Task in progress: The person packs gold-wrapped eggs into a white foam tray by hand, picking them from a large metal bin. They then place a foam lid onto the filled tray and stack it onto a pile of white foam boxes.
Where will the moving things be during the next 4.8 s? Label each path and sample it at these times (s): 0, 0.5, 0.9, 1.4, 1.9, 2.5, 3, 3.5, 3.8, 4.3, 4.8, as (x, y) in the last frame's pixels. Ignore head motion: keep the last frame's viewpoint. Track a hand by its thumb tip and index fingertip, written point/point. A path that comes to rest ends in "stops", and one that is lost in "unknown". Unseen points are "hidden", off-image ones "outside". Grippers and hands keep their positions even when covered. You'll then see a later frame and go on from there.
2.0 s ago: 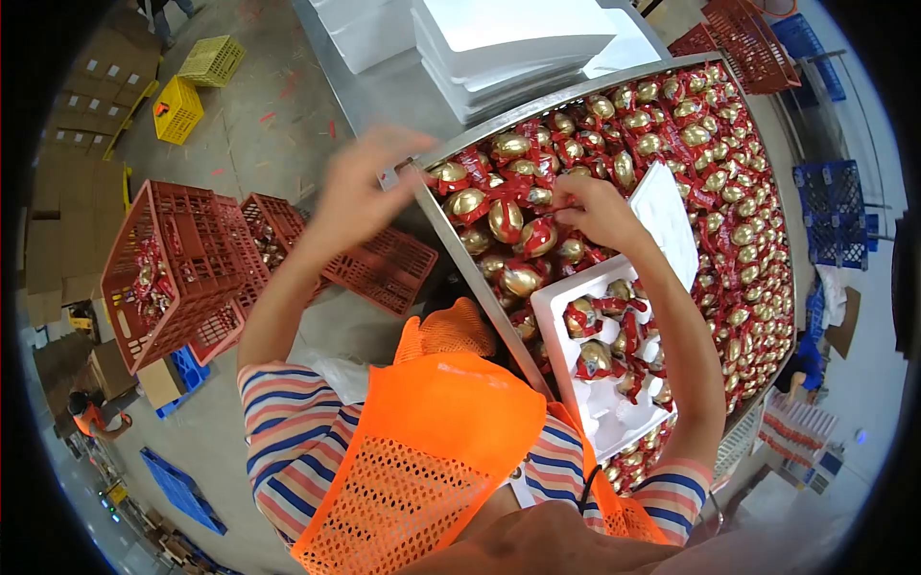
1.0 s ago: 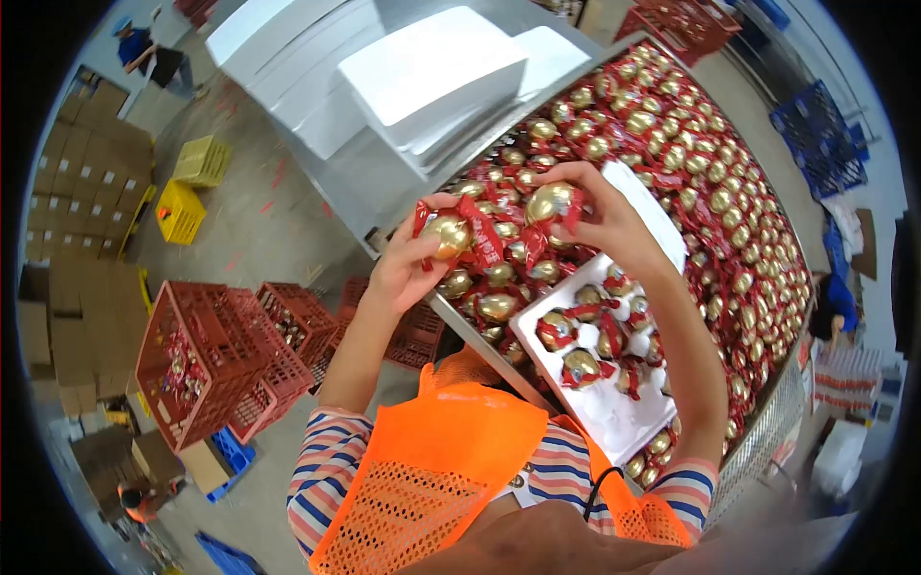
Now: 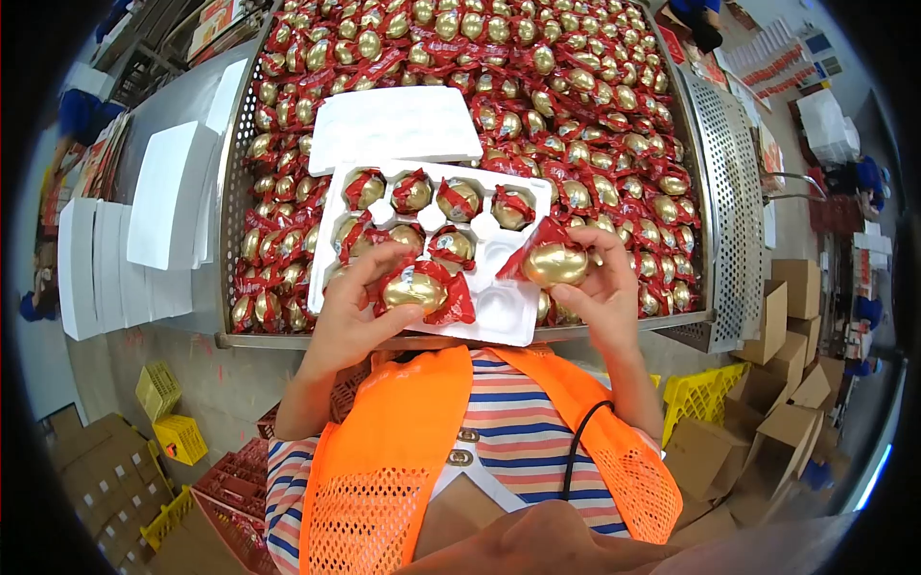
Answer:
gold-wrapped egg: (414, 292) (440, 298) (451, 295) (457, 295) (446, 301) stops
gold-wrapped egg: (555, 263) (501, 258) stops
gold-wrapped egg: hidden hidden hidden hidden (571, 189) (626, 197) (584, 289) (507, 330) (513, 328) (491, 313) (482, 303)
left hand: (418, 313)/(408, 250) (451, 324)/(441, 261) (439, 322)/(454, 286) (444, 323)/(462, 288) (441, 324)/(448, 280) (457, 323)/(481, 301) (450, 336)/(460, 316) (430, 348)/(459, 339) (440, 358)/(461, 328) (429, 337)/(440, 308) (311, 270)/(303, 233)
right hand: (552, 293)/(572, 235) (506, 279)/(500, 239) (502, 267)/(499, 248) (593, 202)/(595, 184) (564, 199)/(579, 177) (657, 201)/(638, 174) (602, 304)/(602, 241) (510, 359)/(507, 349) (515, 357)/(516, 333) (491, 318)/(500, 300) (495, 317)/(488, 295)

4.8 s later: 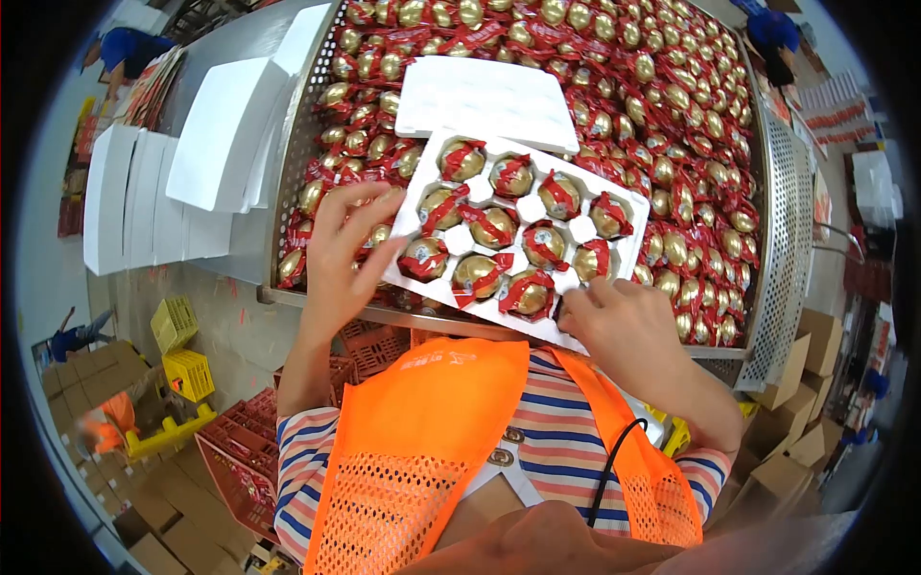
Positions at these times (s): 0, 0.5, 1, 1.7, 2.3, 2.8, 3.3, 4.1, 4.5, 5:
white foam egg tray: (515, 239) (514, 232) (514, 239) (386, 322) (387, 330) (282, 367) (251, 358) (167, 327) (106, 167) (175, 132)
white foam lid: (485, 102) (485, 102) (485, 102) (485, 102) (462, 58) (383, 314) (390, 320) (297, 280) (199, 141) (232, 136)
gold-wrapped egg: (568, 306) (523, 321) (477, 335) (477, 335) (477, 335) hidden hidden hidden hidden hidden
left hand: (400, 242)/(400, 200) (405, 191)/(413, 177) (435, 186)/(429, 167) (285, 343)/(275, 311) (311, 374)/(299, 346) (273, 403)/(301, 352) (320, 397)/(313, 357) (214, 375)/(131, 377) (123, 228)/(96, 245) (172, 213)/(150, 189)
right hand: (583, 324)/(584, 302) (536, 312)/(524, 294) (655, 257)/(660, 237) (468, 287)/(476, 258) (482, 74)/(469, 52) (269, 296)/(296, 265) (324, 287)/(300, 236) (282, 182)/(201, 67) (151, 52)/(173, 26) (232, 57)/(251, 25)

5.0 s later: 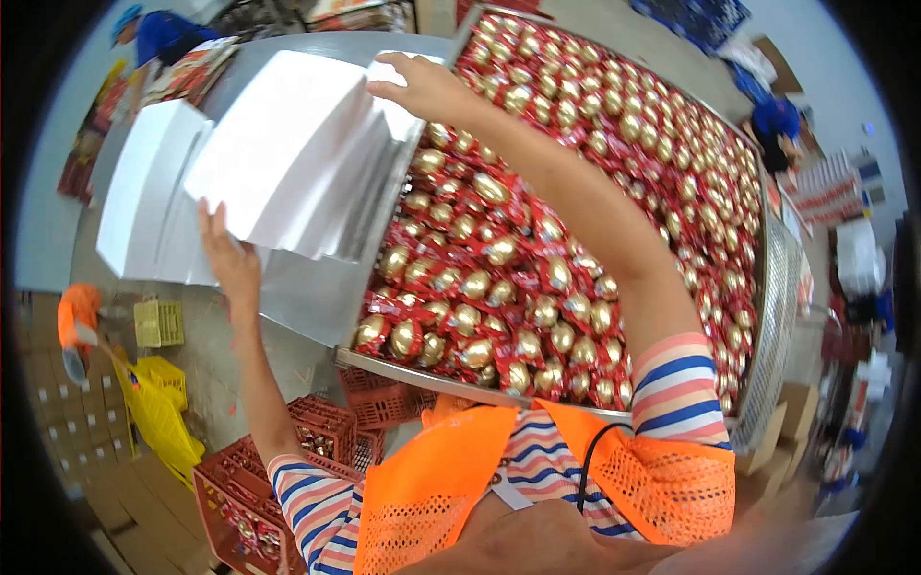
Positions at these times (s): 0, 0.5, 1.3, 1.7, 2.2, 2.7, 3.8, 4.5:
white foam egg tray: hidden hidden (637, 549) (615, 540) (614, 542) (698, 558) (641, 153) (724, 193)
white foam egg tray: hidden hidden (655, 557) (622, 538) (618, 535) (690, 543) (631, 217) hidden
white foam lids: hidden hidden (655, 551) (623, 532) (618, 531) (744, 524) (598, 217) (602, 195)
left hand: (237, 237)/(222, 202) (310, 238)/(301, 198) (678, 512)/(688, 510) (669, 507)/(662, 493) (651, 510)/(641, 500) (731, 525)/(734, 509) (554, 165)/(545, 160) (581, 185)/(558, 163)
right hand: (369, 90)/(385, 59) (683, 318)/(678, 302) outside outside/(577, 563) (586, 572)/(581, 555) outside (716, 201)/(699, 200) (769, 278)/(761, 253)

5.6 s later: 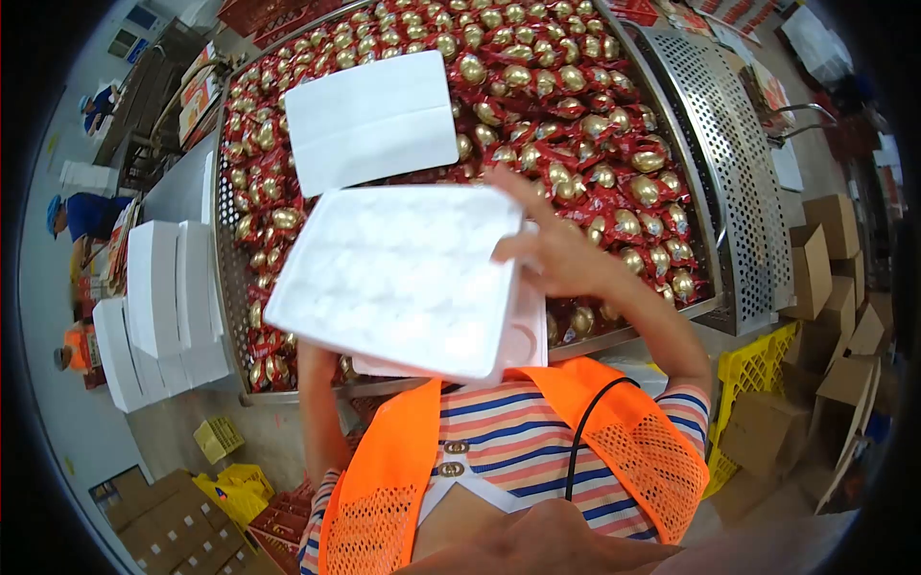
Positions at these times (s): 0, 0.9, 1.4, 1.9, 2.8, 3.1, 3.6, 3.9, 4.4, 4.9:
white foam egg tray: (399, 277) (421, 289) stops
white foam egg tray: (527, 328) (535, 282) (535, 282) (535, 282) hidden hidden hidden hidden hidden hidden
gold-wrapped egg: hidden (555, 176) (598, 153) (572, 189) (459, 232) (464, 231) (460, 242) (453, 245) hidden hidden
gold-wrapped egg: hidden hidden (527, 156) (494, 118) (309, 257) (308, 251) (212, 428) (286, 558) hidden hidden
gold-wrapped egg: hidden hidden hidden hidden hidden hidden hidden hidden (235, 404) (247, 383)
left hand: (316, 302)/(324, 288) (342, 268)/(358, 202) (489, 177)/(513, 136) (486, 109)/(496, 111) (303, 280)/(300, 227) (286, 265)/(298, 226) (213, 447)/(205, 430) (280, 563)/(276, 558) (206, 432)/(197, 421) (286, 382)/(259, 361)
right hand: (514, 269)/(496, 260) (538, 198)/(553, 154) (614, 168)/(603, 116) (591, 180)/(569, 143) (470, 246)/(462, 200) (471, 242)/(463, 218) (472, 252)/(440, 209) (469, 243)/(434, 212) (282, 346)/(274, 337) (302, 357)/(270, 356)

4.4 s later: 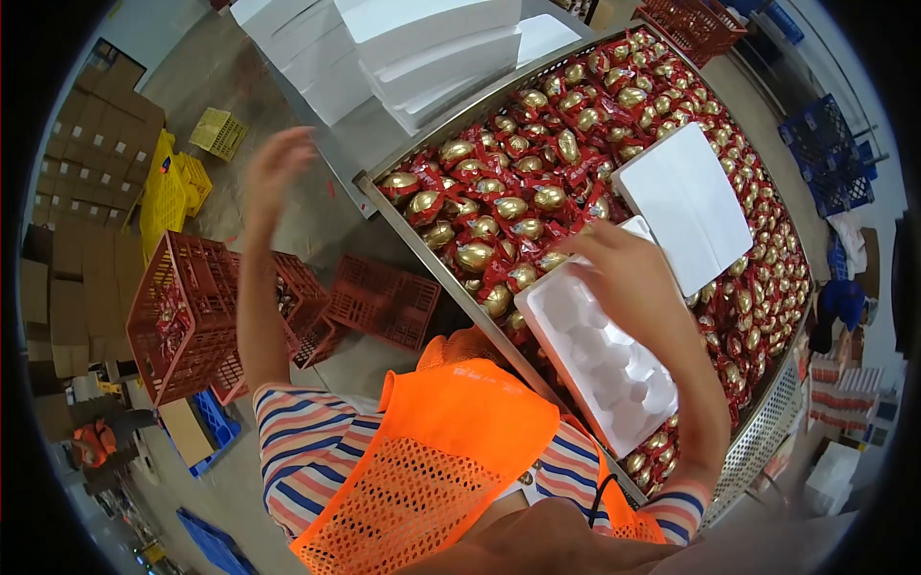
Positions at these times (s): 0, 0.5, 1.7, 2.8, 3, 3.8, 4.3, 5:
gold-wrapped egg: (423, 207) (425, 196) (627, 255) (622, 303) (659, 254) (651, 259) (634, 255) hidden
gold-wrapped egg: hidden (475, 231) (695, 336) (671, 329) stops
left hand: (302, 152)/(308, 132) (429, 232)/(435, 188) (607, 268)/(632, 239) (581, 318)/(623, 289) (634, 270)/(662, 236) (638, 260)/(651, 256) (619, 266)/(669, 261) (645, 229)/(664, 232)
right hand: (573, 269)/(574, 253) (486, 249)/(458, 205) (687, 351)/(721, 332) (669, 337)/(689, 329) (666, 339)/(683, 329) (679, 338)/(695, 319) (492, 305)/(485, 284) (514, 239)/(524, 197)

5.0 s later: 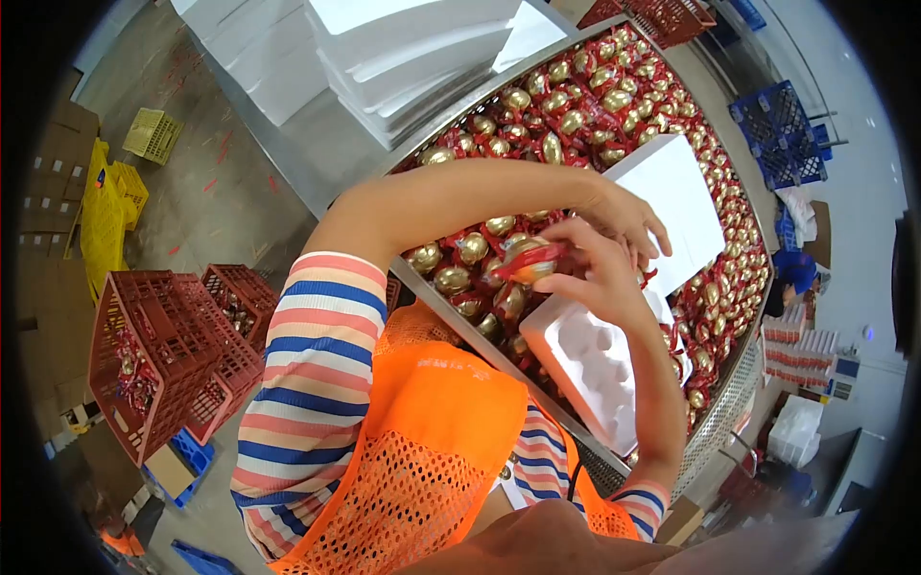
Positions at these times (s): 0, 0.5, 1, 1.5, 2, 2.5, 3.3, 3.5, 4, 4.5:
gold-wrapped egg: (530, 260) (685, 302) (672, 324) (702, 363) (644, 371) stops
gold-wrapped egg: hidden hidden hidden hidden (414, 197) (527, 220) (559, 216) (540, 206) (572, 262) (631, 315)
gold-wrapped egg: hidden hidden hidden hidden hidden hidden hidden hidden (564, 163) (709, 322)
left hand: (652, 261)/(663, 257) (675, 269)/(674, 283) (670, 290)/(688, 257) (573, 222)/(588, 198) (388, 236)/(407, 199) (515, 223)/(543, 177) (544, 227)/(561, 185) (526, 209)/(535, 173) (529, 267)/(584, 250) (611, 329)/(645, 307)
right hand: (538, 285)/(543, 236) (692, 328)/(706, 282) (667, 352)/(685, 311) (712, 377)/(730, 352) (645, 380)/(660, 356) (640, 383)/(656, 357) (618, 218)/(609, 205) (563, 214)/(549, 198) (558, 184)/(554, 143) (717, 335)/(724, 301)

